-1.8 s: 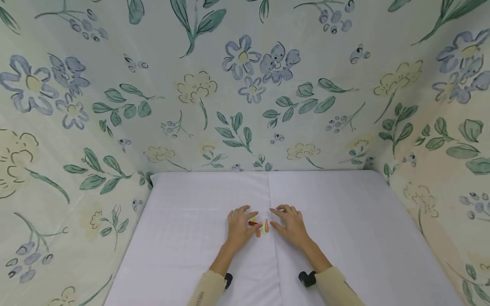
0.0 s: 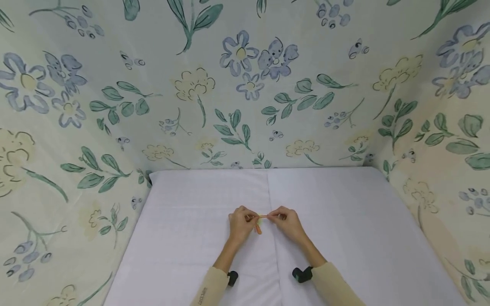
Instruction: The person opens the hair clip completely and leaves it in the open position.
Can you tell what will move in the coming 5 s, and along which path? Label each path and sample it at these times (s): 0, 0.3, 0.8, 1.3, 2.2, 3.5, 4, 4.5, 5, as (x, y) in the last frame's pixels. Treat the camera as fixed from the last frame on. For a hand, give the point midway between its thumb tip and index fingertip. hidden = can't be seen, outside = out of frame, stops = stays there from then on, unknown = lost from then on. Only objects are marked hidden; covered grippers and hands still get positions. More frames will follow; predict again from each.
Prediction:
coral hair clip: (263, 217) (260, 214) (257, 212) (254, 214) (253, 212) (252, 212) (252, 208) (253, 202) (253, 200)
left hand: (263, 219) (260, 215) (256, 212) (255, 214) (253, 212) (251, 211) (251, 208) (252, 201) (253, 199)
right hand: (272, 217) (268, 216) (265, 214) (263, 215) (261, 214) (261, 212) (261, 208) (261, 202) (262, 199)

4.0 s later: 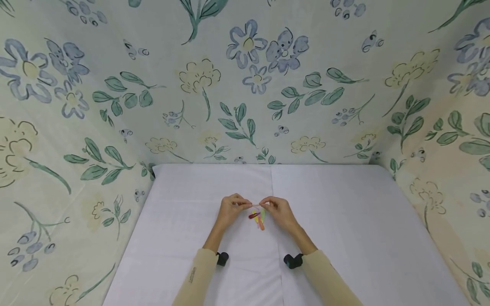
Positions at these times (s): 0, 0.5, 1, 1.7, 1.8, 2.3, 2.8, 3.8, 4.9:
left hand: (255, 204) (256, 198) (256, 195) (256, 196) (255, 196) (248, 198) (258, 212) (262, 216) (265, 223)
right hand: (264, 205) (265, 198) (266, 195) (266, 196) (266, 196) (271, 198) (269, 209) (268, 214) (267, 218)

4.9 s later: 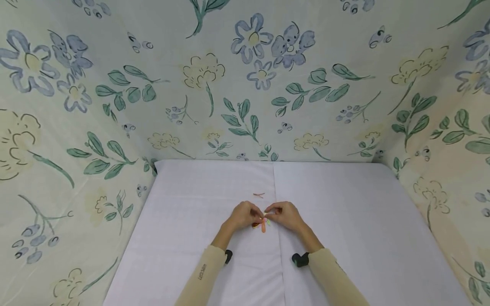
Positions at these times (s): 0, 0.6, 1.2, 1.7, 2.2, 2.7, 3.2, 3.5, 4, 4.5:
light green hair clip: (267, 221) (267, 218) (266, 214) (266, 211) (263, 209) stops
left hand: (267, 220) (268, 219) (268, 217) (266, 215) (263, 211) (261, 208) stops
right hand: (270, 215) (272, 213) (272, 210) (274, 206) (273, 207) (270, 208) stops

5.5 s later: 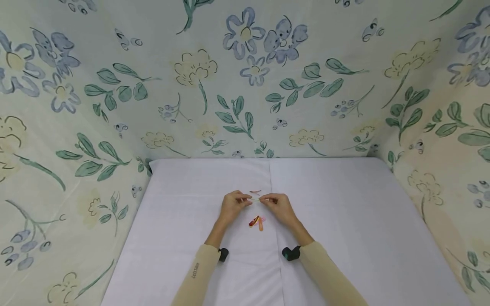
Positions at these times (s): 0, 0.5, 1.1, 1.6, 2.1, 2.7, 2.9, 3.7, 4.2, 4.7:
left hand: (255, 200) (255, 197) (254, 197) (254, 198) (252, 200) (257, 216) (259, 219) stops
right hand: (264, 201) (264, 198) (264, 197) (264, 197) (265, 197) (268, 208) (268, 213) (268, 220) (266, 218) (263, 218)

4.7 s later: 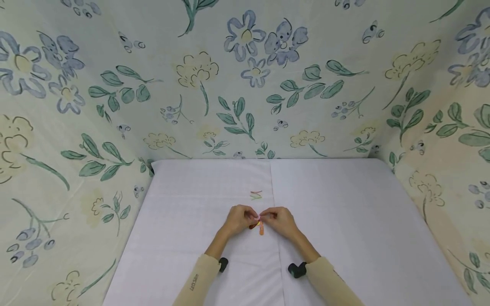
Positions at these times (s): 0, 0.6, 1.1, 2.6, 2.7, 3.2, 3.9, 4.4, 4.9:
pink hair clip: (259, 218) (258, 219) (259, 220) (258, 206) (258, 206) (257, 206) (256, 210) (256, 205) (256, 204)
left hand: (261, 221) (260, 220) (260, 220) (258, 208) (258, 207) (257, 206) (256, 209) (255, 204) (255, 204)
right hand: (264, 218) (266, 221) (266, 223) (264, 208) (264, 208) (264, 208) (264, 211) (263, 207) (264, 207)

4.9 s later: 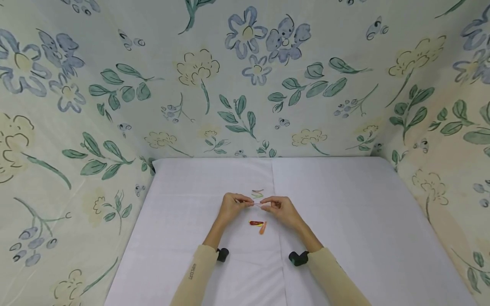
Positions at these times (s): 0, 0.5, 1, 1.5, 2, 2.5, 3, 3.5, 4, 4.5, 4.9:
dark red hair clip: (256, 223) (256, 223) (256, 223) (256, 223) (256, 223) (257, 223) (260, 226) (259, 227) (259, 219) (258, 216) (260, 210)
yellow hair clip: (260, 225) (260, 225) (260, 225) (260, 225) (260, 225) (259, 228) (259, 231) (258, 237) stops
left hand: (256, 203) (257, 203) (256, 201) (256, 201) (253, 202) (259, 223) (259, 229) (260, 231) (261, 221) (261, 218) (261, 211)
right hand: (265, 206) (267, 204) (266, 200) (267, 200) (269, 202) (270, 220) (267, 231) (266, 231) (266, 222) (265, 218) (267, 213)

